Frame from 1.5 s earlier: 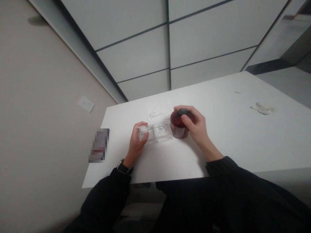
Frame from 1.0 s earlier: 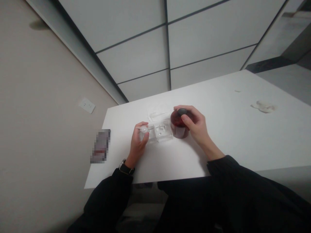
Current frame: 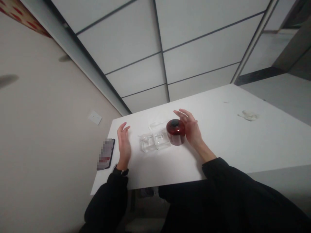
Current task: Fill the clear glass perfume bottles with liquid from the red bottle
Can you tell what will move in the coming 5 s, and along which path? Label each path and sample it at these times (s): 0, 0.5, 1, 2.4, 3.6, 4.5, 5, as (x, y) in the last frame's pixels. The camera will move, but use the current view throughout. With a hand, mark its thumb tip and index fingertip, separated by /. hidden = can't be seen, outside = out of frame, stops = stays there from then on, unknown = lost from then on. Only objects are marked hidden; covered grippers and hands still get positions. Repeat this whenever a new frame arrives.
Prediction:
white pump top: (154, 125) (154, 121) (146, 124) (162, 133) stops
left hand: (127, 132)/(131, 121) (155, 124)/(152, 122) (148, 127)/(147, 122) (163, 138)/(168, 121) (161, 136)/(162, 120) (161, 137)/(163, 120) (163, 136)/(159, 133)
right hand: (195, 121)/(180, 112) (199, 111)/(185, 112) (197, 111)/(185, 113) (175, 130)/(172, 119) stops

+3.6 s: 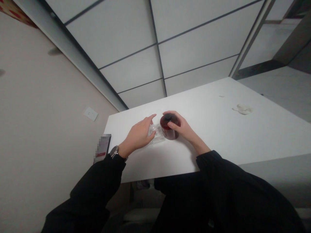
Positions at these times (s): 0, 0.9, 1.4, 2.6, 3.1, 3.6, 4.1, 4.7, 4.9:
left hand: (153, 132)/(155, 116) (154, 133)/(156, 117) (156, 132)/(152, 129) (155, 144)/(153, 126) (157, 132)/(152, 126) (156, 131)/(154, 128) (156, 143)/(151, 127) (147, 148)/(131, 119) (140, 153)/(129, 128)
right hand: (166, 123)/(164, 115) (166, 123)/(164, 115) (166, 124)/(164, 116) (166, 124)/(164, 115) (165, 124)/(164, 115) (165, 124)/(164, 115) (165, 126)/(164, 115) (182, 123)/(172, 111) (174, 120)/(174, 111)

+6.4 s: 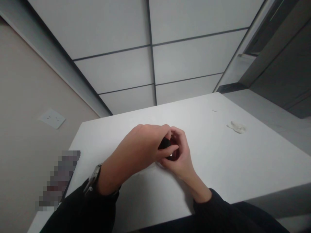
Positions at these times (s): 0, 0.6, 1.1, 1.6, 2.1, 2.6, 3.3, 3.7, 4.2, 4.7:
black bottle cap: (165, 143) (160, 118) (165, 134) (163, 138) (160, 142) (157, 147) stops
left hand: (174, 147)/(165, 141) (165, 123)/(164, 120) (162, 138)/(167, 139) (138, 127)/(143, 117) (128, 182)/(122, 151) (128, 178)/(122, 160) (128, 177)/(121, 158) (129, 177)/(124, 154) (129, 177)/(122, 157) (118, 169)/(115, 144)
right hand: (154, 156)/(165, 131) (152, 160)/(166, 134) (155, 161)/(167, 136) (155, 164)/(165, 138) (119, 201)/(117, 171) (119, 190)/(126, 159) (123, 192)/(120, 191) (120, 193)/(118, 195) (120, 192)/(117, 194) (125, 188)/(116, 179)

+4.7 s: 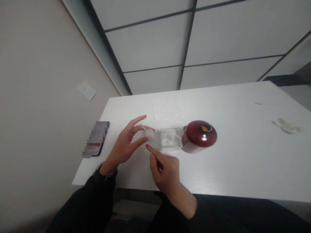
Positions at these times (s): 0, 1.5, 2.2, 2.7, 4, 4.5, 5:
white pump top: (149, 133) (163, 107) stops
white pump top: (172, 133) (172, 133) (171, 135) (171, 133) (171, 129) (169, 110) (170, 106)
left hand: (148, 140)/(145, 117) (165, 102)/(164, 102) (171, 141)/(181, 133) (176, 141)/(182, 120) (175, 134)/(170, 131) (177, 112)/(167, 115) (178, 102)/(169, 105)
right hand: (152, 156)/(144, 148) (151, 156)/(144, 147) (171, 156)/(164, 144) stops

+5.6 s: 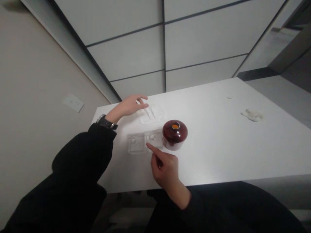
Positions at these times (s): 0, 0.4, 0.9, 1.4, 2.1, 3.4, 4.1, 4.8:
red bottle: (175, 135) (175, 135) (184, 133) (179, 139) (160, 157) (162, 159) stops
clear square glass bottle: (136, 143) (135, 146) (139, 139) (133, 138) (122, 158) (127, 164) (126, 164) (125, 165)
left hand: (148, 106)/(147, 101) (145, 159)/(138, 129) (149, 148)/(146, 124) (143, 147)/(130, 120) (129, 171)/(117, 142) (130, 180)/(131, 140) (130, 179)/(134, 140) (133, 183)/(135, 141)
right hand: (155, 155)/(146, 145) (185, 158)/(188, 157) (175, 140)/(187, 116) (168, 151)/(179, 125) (154, 181)/(155, 144) (154, 189)/(155, 150) stops

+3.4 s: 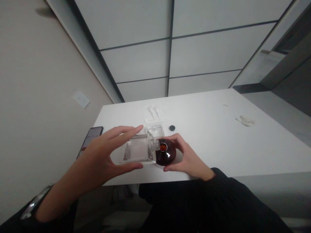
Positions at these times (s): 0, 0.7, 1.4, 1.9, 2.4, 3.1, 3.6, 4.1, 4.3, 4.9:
left hand: (141, 162)/(144, 128) (142, 160)/(146, 128) (144, 163)/(147, 129) (144, 162)/(147, 128) (146, 163)/(145, 130) (148, 160)/(146, 132) (147, 160)/(147, 134) (147, 161)/(149, 136) (146, 160)/(150, 136) (146, 159)/(151, 136)

